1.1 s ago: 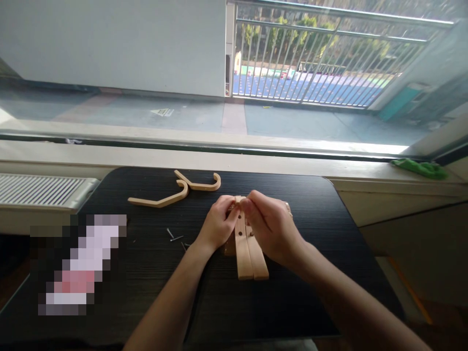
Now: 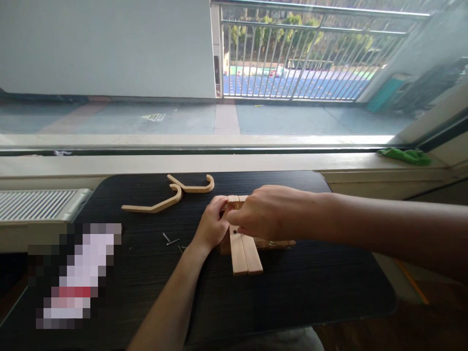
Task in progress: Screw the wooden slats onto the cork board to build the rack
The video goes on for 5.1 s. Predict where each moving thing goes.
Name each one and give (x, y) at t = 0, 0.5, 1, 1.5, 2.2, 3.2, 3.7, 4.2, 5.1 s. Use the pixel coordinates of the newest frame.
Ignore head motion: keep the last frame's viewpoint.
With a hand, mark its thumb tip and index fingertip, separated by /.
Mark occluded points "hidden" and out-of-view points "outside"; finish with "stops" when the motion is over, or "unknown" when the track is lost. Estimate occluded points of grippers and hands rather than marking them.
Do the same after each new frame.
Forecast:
black-handled screwdriver: (239, 212) (240, 216) (243, 204) (283, 198) (289, 202) (286, 205) (285, 208) (284, 203) (284, 203)
hooked wooden slat: (156, 208) (156, 208) (156, 208) (156, 208) (156, 208) (169, 192) (174, 196) (229, 220) (264, 234)
left hand: (230, 209)/(235, 207) (232, 205)/(235, 207) (234, 204)/(236, 206) (233, 204)/(237, 202) (228, 204)/(229, 204) (167, 200)/(171, 198) (179, 189)/(175, 184) (196, 195)/(206, 188) (223, 238)/(228, 232)
right hand: (243, 223)/(237, 222) (247, 219)/(246, 219) (243, 206)/(254, 213) (285, 203)/(281, 193) (291, 207)/(288, 198) (287, 209)/(285, 204) (285, 211)/(284, 205) (282, 244)/(279, 220) (276, 253)/(264, 252)

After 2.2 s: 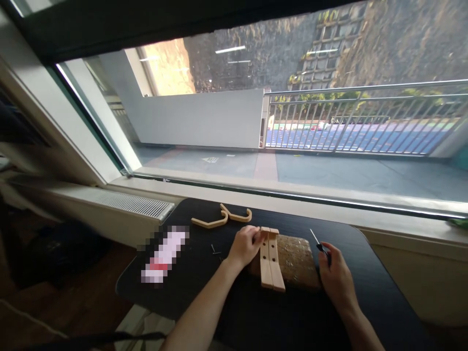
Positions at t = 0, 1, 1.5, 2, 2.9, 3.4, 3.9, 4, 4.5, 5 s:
hooked wooden slat: (212, 224) (223, 214) (234, 215) (266, 237) (290, 260) (287, 265) (287, 267) (286, 268) (285, 275) (284, 275)
left hand: (264, 233)/(264, 234) (221, 219)/(223, 219) (238, 211)/(234, 209) (249, 216)/(253, 214) (257, 257)/(262, 255) (261, 253)/(264, 241) (261, 253)/(265, 242) (260, 255)/(264, 244) (256, 255)/(260, 243) (254, 259)/(262, 244)
right hand: (321, 252)/(320, 245) (319, 255)/(317, 250) (316, 257)/(315, 251) (304, 272)/(304, 252) (300, 281)/(289, 275) (307, 273)/(289, 257) (293, 268)/(281, 253) (292, 268)/(280, 256) (286, 260)/(285, 246) (284, 256)/(283, 245)

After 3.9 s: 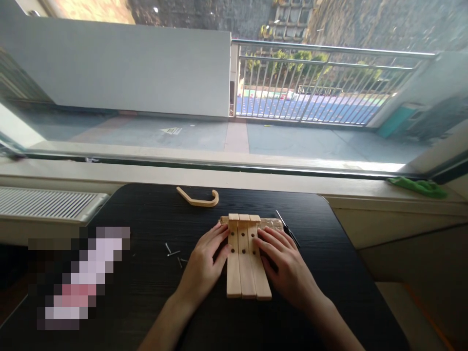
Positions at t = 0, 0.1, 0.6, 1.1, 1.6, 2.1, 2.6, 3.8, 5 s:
hooked wooden slat: (257, 256) (256, 259) (255, 267) stops
small metal screw: (167, 248) (167, 248) (167, 248) (167, 248) (167, 248) (167, 248) (167, 248) (164, 250) (236, 248)
left hand: (228, 245)/(232, 230) (227, 248)/(231, 232) (221, 250)/(226, 233) (219, 253)/(228, 234) (219, 252)/(231, 233) (220, 251)/(229, 231) (166, 243)/(170, 231) (163, 244)/(160, 254) (231, 246)/(236, 246)
right hand: (263, 254)/(251, 241) (263, 256)/(250, 244) (256, 246)/(255, 230) (254, 243)/(253, 230) (253, 241)/(252, 232) (252, 241)/(253, 230) (274, 231)/(271, 223) (296, 222)/(294, 223) (282, 236)/(276, 233)

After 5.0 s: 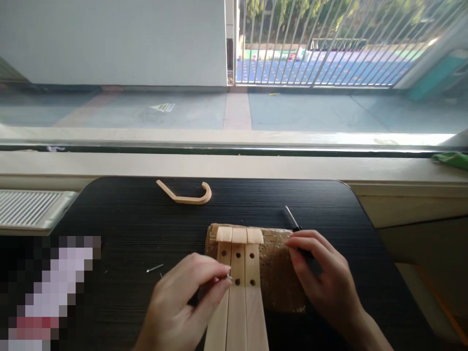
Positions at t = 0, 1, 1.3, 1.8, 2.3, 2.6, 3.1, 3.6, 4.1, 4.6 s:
black-handled screwdriver: (296, 226) (296, 226) (296, 226) (296, 226) (296, 226) (304, 234) (350, 238) (289, 248) (283, 243) (267, 243)
small metal screw: (229, 278) (251, 251) (253, 253) (253, 256) (254, 256) (256, 256) (255, 253) stops
left hand: (222, 275)/(228, 278) (246, 253)/(248, 263) (250, 254)/(249, 267) (253, 255)/(251, 263) (252, 256)/(252, 260) (253, 258)/(257, 259) (251, 256)/(257, 254) (255, 256)/(258, 249) stops
right hand: (295, 249)/(287, 247) (277, 262)/(266, 254) (275, 262)/(265, 253) (275, 263)/(264, 252) (307, 242)/(305, 231) (307, 242)/(307, 236) (388, 250)/(376, 248) (296, 245)/(292, 254) (286, 238)/(285, 247) (259, 241)/(261, 250)

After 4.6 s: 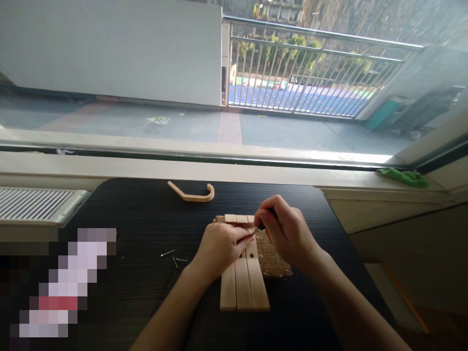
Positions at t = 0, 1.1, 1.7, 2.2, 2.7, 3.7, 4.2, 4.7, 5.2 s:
black-handled screwdriver: (263, 222) (259, 223) (259, 224) (259, 224) (259, 224) (285, 221) (281, 223) (275, 222) (271, 224)
right hand: (259, 213)/(261, 219) (254, 212)/(256, 218) (255, 213)/(257, 219) (255, 214)/(258, 220) (255, 212)/(258, 219) (304, 197)/(297, 207) (296, 200)/(289, 209) (290, 202)/(285, 210) (283, 207)/(280, 214)

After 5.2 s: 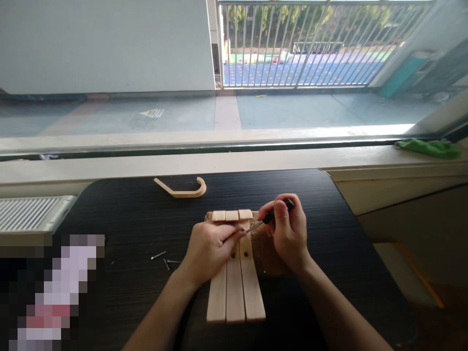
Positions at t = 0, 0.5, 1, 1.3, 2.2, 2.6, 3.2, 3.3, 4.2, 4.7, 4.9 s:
black-handled screwdriver: (268, 217) (266, 220) (280, 215) (280, 216) (276, 216) (275, 214) (259, 212) (253, 218) (241, 223) (247, 216) (250, 217)
right hand: (277, 200)/(275, 207) (271, 205)/(272, 210) (293, 195)/(289, 204) (293, 197)/(289, 204) (289, 198)/(285, 205) (288, 201)/(284, 207) (247, 218)/(243, 207) (251, 222)/(242, 216) (256, 227)/(262, 238) (247, 222)/(262, 224) (235, 225)/(263, 227)

